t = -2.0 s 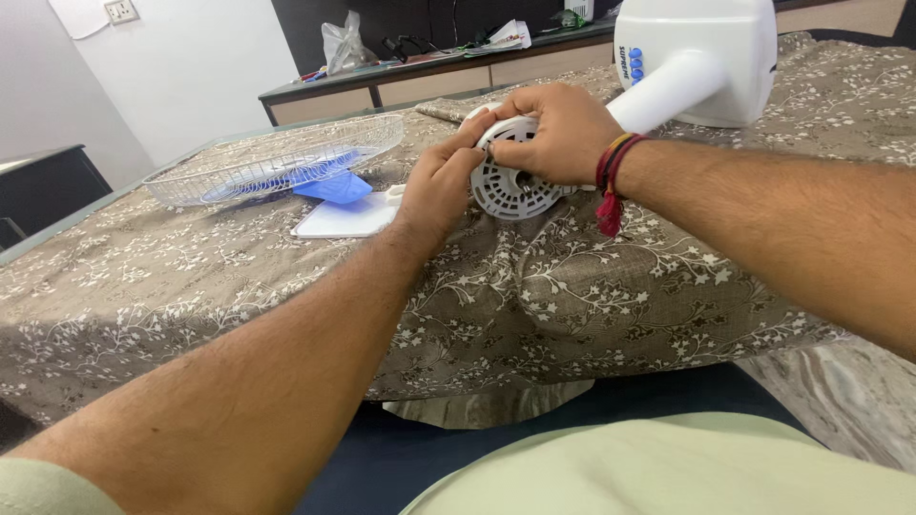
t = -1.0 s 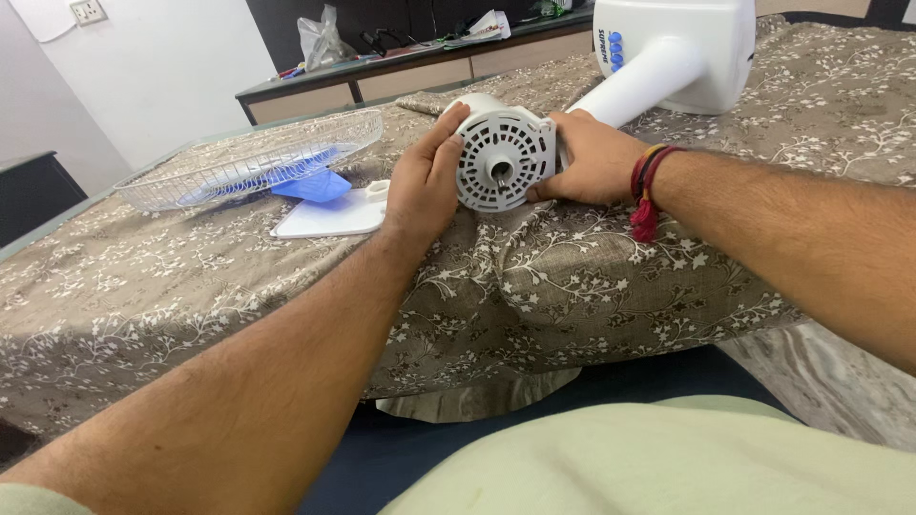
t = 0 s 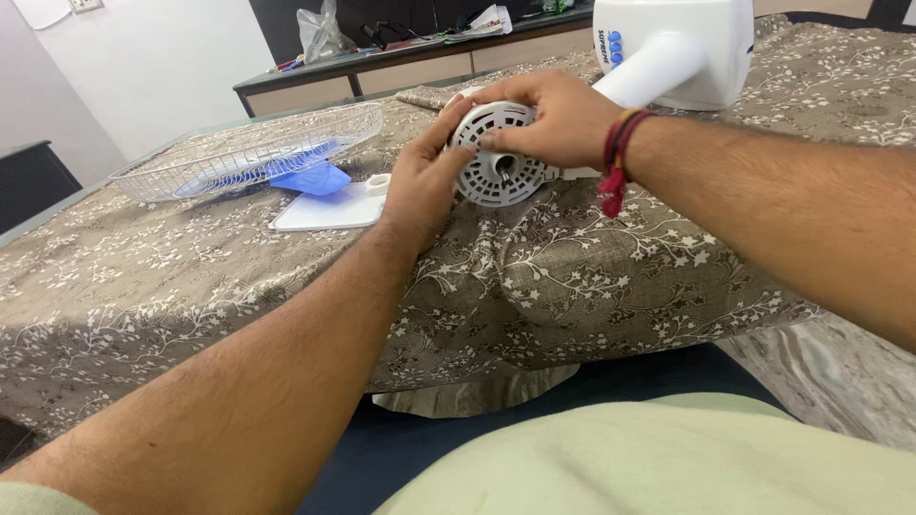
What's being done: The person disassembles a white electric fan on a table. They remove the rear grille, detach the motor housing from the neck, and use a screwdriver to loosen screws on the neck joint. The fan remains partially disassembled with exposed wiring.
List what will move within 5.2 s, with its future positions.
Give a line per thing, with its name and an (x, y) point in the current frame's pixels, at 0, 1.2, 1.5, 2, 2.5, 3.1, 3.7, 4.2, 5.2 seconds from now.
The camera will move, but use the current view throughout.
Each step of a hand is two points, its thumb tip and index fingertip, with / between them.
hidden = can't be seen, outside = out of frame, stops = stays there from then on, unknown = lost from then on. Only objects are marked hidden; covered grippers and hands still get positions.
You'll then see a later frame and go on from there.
white fan motor housing: (499, 149) (492, 150) (482, 159) (459, 173) (457, 178) (448, 184) (447, 184) (448, 183) (458, 179)
left hand: (469, 158)/(468, 105) (471, 126)/(443, 121) (496, 51)/(473, 82) (489, 108)/(482, 143) (486, 110)/(460, 123) (474, 123)/(421, 124) (474, 120)/(424, 131) (478, 115)/(417, 133) (476, 106)/(429, 132)
right hand: (485, 146)/(473, 108) (535, 156)/(533, 124) (528, 151)/(519, 123) (489, 148)/(484, 135) (471, 142)/(494, 141) (474, 147)/(478, 125) (465, 152)/(476, 133) (447, 154)/(470, 143) (466, 148)/(486, 137)

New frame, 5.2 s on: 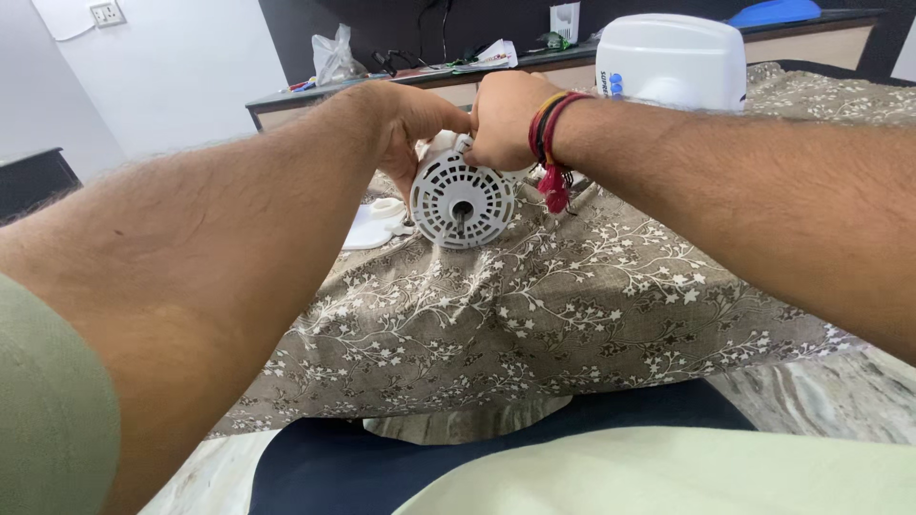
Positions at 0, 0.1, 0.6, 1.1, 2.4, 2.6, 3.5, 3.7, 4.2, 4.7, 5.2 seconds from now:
white fan motor housing: (462, 193) (461, 193) (457, 194) (457, 196) (470, 183) (484, 177) (514, 123) (513, 125) (478, 135) (476, 137) (487, 137)
left hand: (482, 123)/(437, 148) (485, 128)/(436, 146) (473, 128)/(448, 145) (483, 130)/(439, 143) (484, 111)/(487, 153) (494, 136)/(495, 141) (502, 74)/(475, 69) (533, 70)/(456, 29) (474, 91)/(436, 109) (472, 100)/(451, 114) (481, 109)/(452, 95)
right hand: (471, 163)/(491, 154) (469, 165)/(490, 149) (462, 155)/(490, 161) (465, 158)/(492, 156) (513, 181)/(499, 130) (545, 189)/(508, 129) (564, 145)/(549, 140) (556, 118)/(537, 133) (527, 134)/(527, 94) (519, 121)/(533, 118) (510, 101)/(520, 112)

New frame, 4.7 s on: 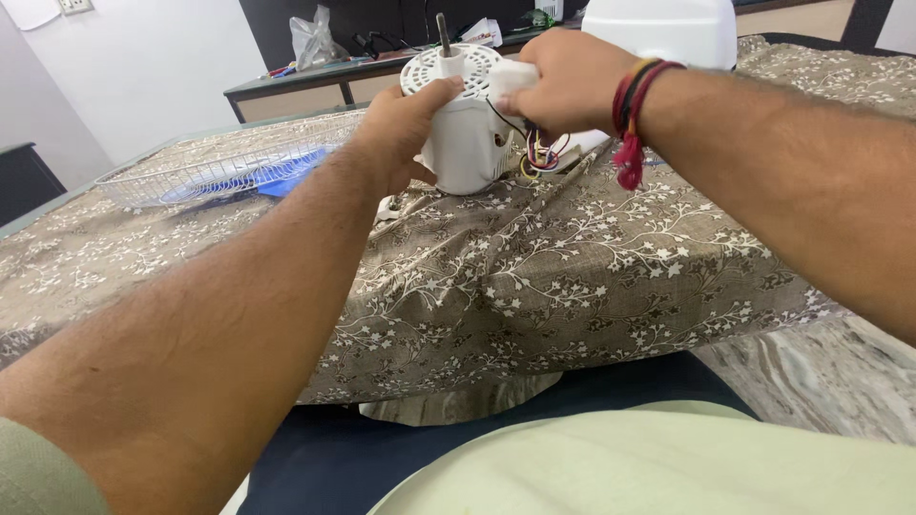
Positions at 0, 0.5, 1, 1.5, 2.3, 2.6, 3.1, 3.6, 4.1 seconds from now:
white fan motor housing: (462, 120) (474, 120) (477, 122) (481, 111) (454, 106) (450, 121) (452, 148) (434, 153) (436, 148)
left hand: (457, 81)/(436, 96) (466, 92)/(437, 76) (452, 81)/(437, 95) (458, 71)/(440, 91) (423, 88)/(411, 94) (427, 136)/(405, 114) (425, 173)/(400, 126) (404, 173)/(380, 127) (404, 163)/(380, 120)
right hand: (506, 104)/(522, 100) (497, 82)/(508, 94) (493, 111)/(487, 110) (503, 110)/(486, 102) (515, 79)/(510, 162) (498, 173)/(506, 165) (505, 212)/(509, 162) (485, 202)/(479, 132) (500, 198)/(504, 150)

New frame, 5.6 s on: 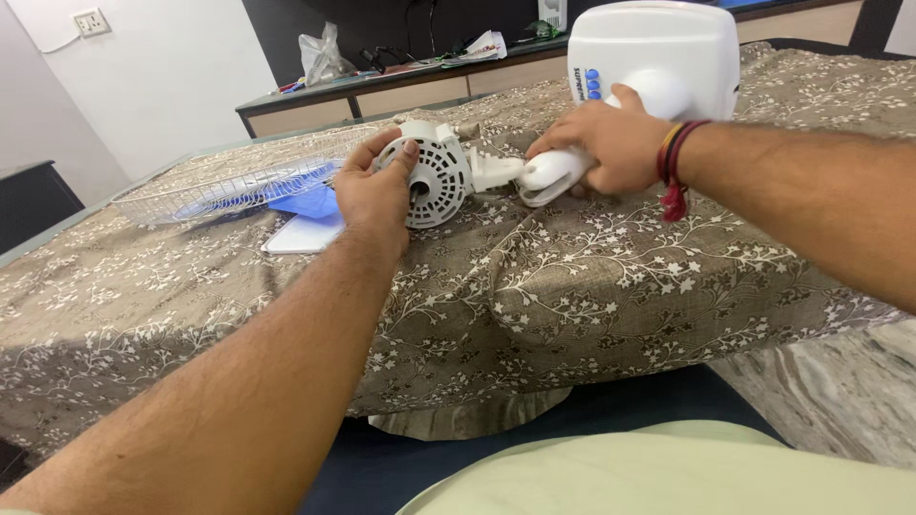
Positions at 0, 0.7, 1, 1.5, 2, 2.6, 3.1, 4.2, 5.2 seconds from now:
white fan motor housing: (429, 176) (431, 175) (432, 176) (436, 173) (445, 171) (449, 172) (447, 172) stops
white fan stand with base: (647, 97) (654, 84) (673, 92) (677, 91) (652, 91) (661, 86) (656, 95) stops
left hand: (415, 142)/(400, 132) (421, 142)/(408, 134) (417, 143)/(404, 137) (415, 144)/(407, 143) (424, 136)/(416, 135) (428, 151)/(420, 149) (416, 157)/(417, 133) (388, 237)/(398, 222) (322, 194)/(326, 187)
right hand: (599, 173)/(536, 160) (586, 152)/(532, 121) (604, 158)/(545, 131) (581, 156)/(537, 127) (581, 152)/(529, 133) (563, 181)/(538, 138) (597, 123)/(592, 128) (523, 205)/(528, 206) (525, 190)/(520, 178)

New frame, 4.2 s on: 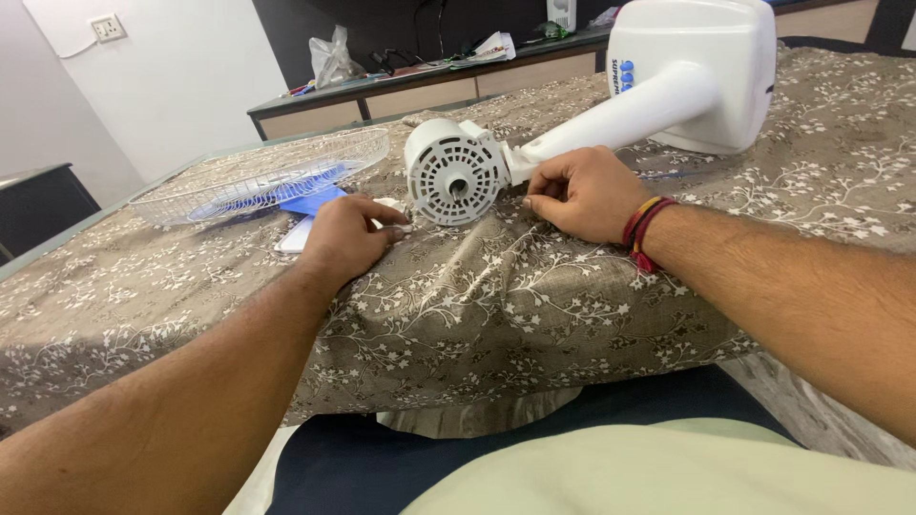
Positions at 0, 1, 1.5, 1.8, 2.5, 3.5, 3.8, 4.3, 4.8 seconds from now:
white fan motor housing: (455, 173) (455, 173) (455, 173) (455, 173) (455, 173) (448, 167) (471, 111) (502, 167) (513, 161)
white fan stand with base: (673, 97) (673, 97) (673, 97) (673, 97) (673, 97) (654, 97) (679, 64) (711, 91) (718, 86)
small metal screw: hidden hidden hidden (400, 219) hidden (387, 158) (405, 104) (443, 168) hidden
left hand: (398, 238)/(407, 223) (333, 196)/(337, 189) (407, 222)/(401, 215) (394, 223)/(377, 224) (337, 223)/(344, 214) (386, 160)/(408, 149) (403, 118)/(427, 110) (440, 170)/(459, 175) (389, 229)/(386, 227)
right hand: (532, 206)/(536, 207) (534, 191)/(528, 180) (529, 194)/(519, 174) (563, 182)/(554, 153) (607, 141)/(615, 133) (601, 99)/(592, 120) (632, 30)/(610, 54) (663, 92)/(656, 112) (654, 84)/(684, 91)

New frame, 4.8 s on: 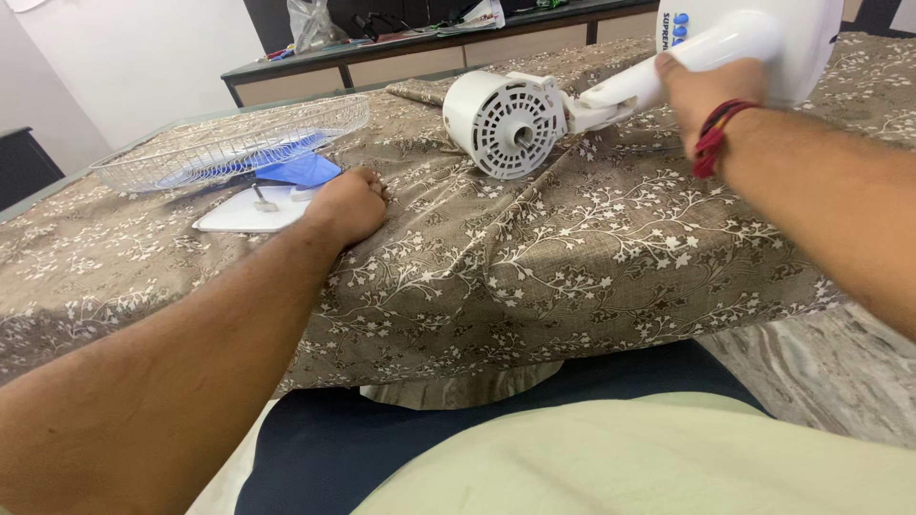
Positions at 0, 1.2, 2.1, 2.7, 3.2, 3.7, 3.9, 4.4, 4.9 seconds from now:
white fan motor housing: (505, 124) (505, 124) (508, 125) (428, 141) (404, 139) (408, 135) (410, 135) stops
white fan stand with base: (730, 43) (734, 46) (719, 49) (645, 67) (627, 70) (630, 65) (641, 54) stops
small metal screw: hidden (434, 168) hidden hidden hidden hidden hidden (512, 84) (480, 103)
left hand: (377, 191)/(373, 190) (431, 190)/(430, 159) (520, 147)/(458, 94) (423, 161)/(375, 99) (455, 115)/(476, 146) (464, 123)/(483, 135) (464, 127)/(485, 146) (463, 134)/(490, 145) (463, 134)/(493, 145)
right hand: (660, 44)/(690, 55) (449, 193)/(441, 186) (633, 65)/(636, 100) (550, 86)/(564, 126) (539, 95)/(545, 134) (556, 74)/(550, 136) (556, 83)/(547, 102) (512, 91)/(515, 83) (488, 102)/(478, 99)

